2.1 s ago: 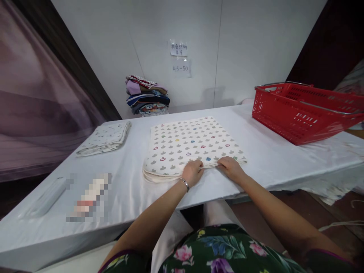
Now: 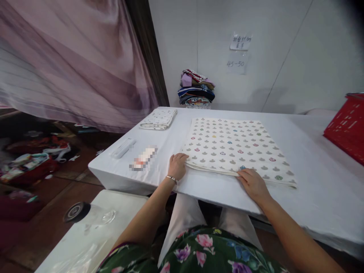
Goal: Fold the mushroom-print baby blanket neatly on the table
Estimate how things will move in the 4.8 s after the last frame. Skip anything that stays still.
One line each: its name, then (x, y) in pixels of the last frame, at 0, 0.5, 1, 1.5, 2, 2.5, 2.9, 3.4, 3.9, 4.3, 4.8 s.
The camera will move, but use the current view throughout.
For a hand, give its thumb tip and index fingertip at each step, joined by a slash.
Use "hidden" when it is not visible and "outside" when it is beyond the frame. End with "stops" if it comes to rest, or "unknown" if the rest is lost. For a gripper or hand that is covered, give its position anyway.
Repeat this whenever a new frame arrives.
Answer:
left hand: (181, 165)/(190, 158) (200, 167)/(202, 167) (201, 163)/(203, 164) (200, 168)/(201, 169) (212, 169)/(214, 168) (213, 165)/(213, 166) (212, 171)/(213, 169) (212, 170)/(212, 170) (212, 168)/(210, 170) (209, 168)/(211, 168) (209, 170)/(211, 172)

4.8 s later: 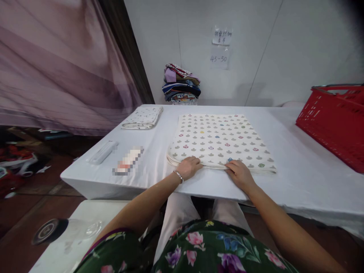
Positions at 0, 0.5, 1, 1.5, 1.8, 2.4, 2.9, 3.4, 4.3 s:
right hand: (227, 169)/(224, 167) (227, 169)/(224, 167) (227, 169)/(224, 167) (227, 169)/(224, 167) (227, 169)/(224, 167) (227, 169)/(224, 167) (226, 168)/(224, 167) (228, 170)/(225, 168) (221, 171)/(217, 161)

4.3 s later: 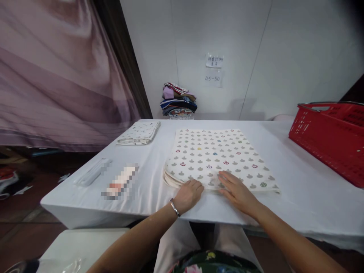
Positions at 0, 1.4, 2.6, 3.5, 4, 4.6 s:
left hand: (200, 191)/(201, 192) (172, 182)/(174, 184) (185, 173)/(178, 164) (181, 172)/(173, 165) (184, 158)/(176, 152) (170, 154)/(168, 152)
right hand: (221, 191)/(216, 178) (202, 190)/(198, 177) (246, 175)/(249, 167) (254, 176)/(254, 168) (246, 164)/(247, 158) (235, 156)/(235, 154)

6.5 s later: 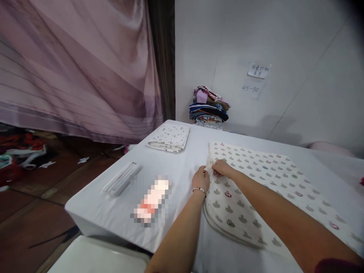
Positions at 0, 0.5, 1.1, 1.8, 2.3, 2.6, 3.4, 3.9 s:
cream mushroom-print baby blanket: (265, 187) (266, 187) (266, 187) (265, 186) (262, 181) (259, 176) stops
left hand: (206, 173)/(206, 167) (208, 177)/(206, 177) (207, 176)/(207, 177) (209, 173)/(208, 174) (208, 176)/(209, 178) stops
right hand: (212, 169)/(213, 172) (212, 171)/(212, 174) (212, 172)/(212, 173) (208, 171)/(210, 175) (216, 146)/(214, 143) (212, 144)/(211, 143) (213, 145)/(211, 146) (213, 142)/(211, 143)

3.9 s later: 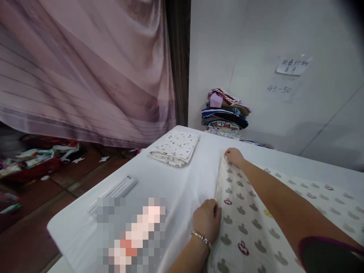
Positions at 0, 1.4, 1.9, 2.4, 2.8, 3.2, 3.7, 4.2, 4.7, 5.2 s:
cream mushroom-print baby blanket: (298, 221) (314, 249) (315, 252) (315, 252) (323, 262) outside outside outside stops
left hand: (218, 209)/(218, 211) (214, 204)/(216, 205) (213, 203)/(216, 204) (219, 204)/(217, 206) (218, 205)/(218, 206) (218, 204)/(218, 206) (207, 239)/(208, 237) outside outside/(210, 269) outside/(213, 267)
right hand: (227, 155)/(225, 156) (225, 195)/(221, 186) (223, 195)/(218, 197) (222, 193)/(216, 188) (229, 271)/(219, 244) outside outside outside outside outside

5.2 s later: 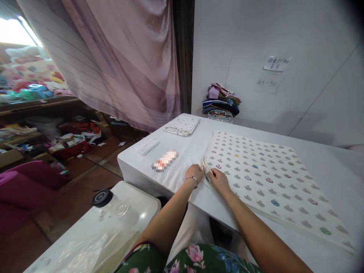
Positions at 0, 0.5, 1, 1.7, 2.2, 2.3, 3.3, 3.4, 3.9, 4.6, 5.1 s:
left hand: (202, 172)/(201, 172) (198, 171)/(198, 172) (203, 166)/(201, 168) (204, 160)/(202, 161) (205, 154)/(204, 156) (205, 155)/(204, 156) (201, 170)/(201, 174) (203, 167)/(202, 174) (201, 171)/(201, 176) stops
right hand: (210, 172)/(208, 175) (207, 173)/(206, 176) (209, 173)/(209, 177) (209, 175)/(209, 178) (209, 174)/(210, 178) (209, 175)/(210, 178) (207, 173)/(207, 178) (208, 173)/(206, 177) (206, 174)/(205, 174) (211, 185)/(208, 186) (213, 164)/(209, 164)

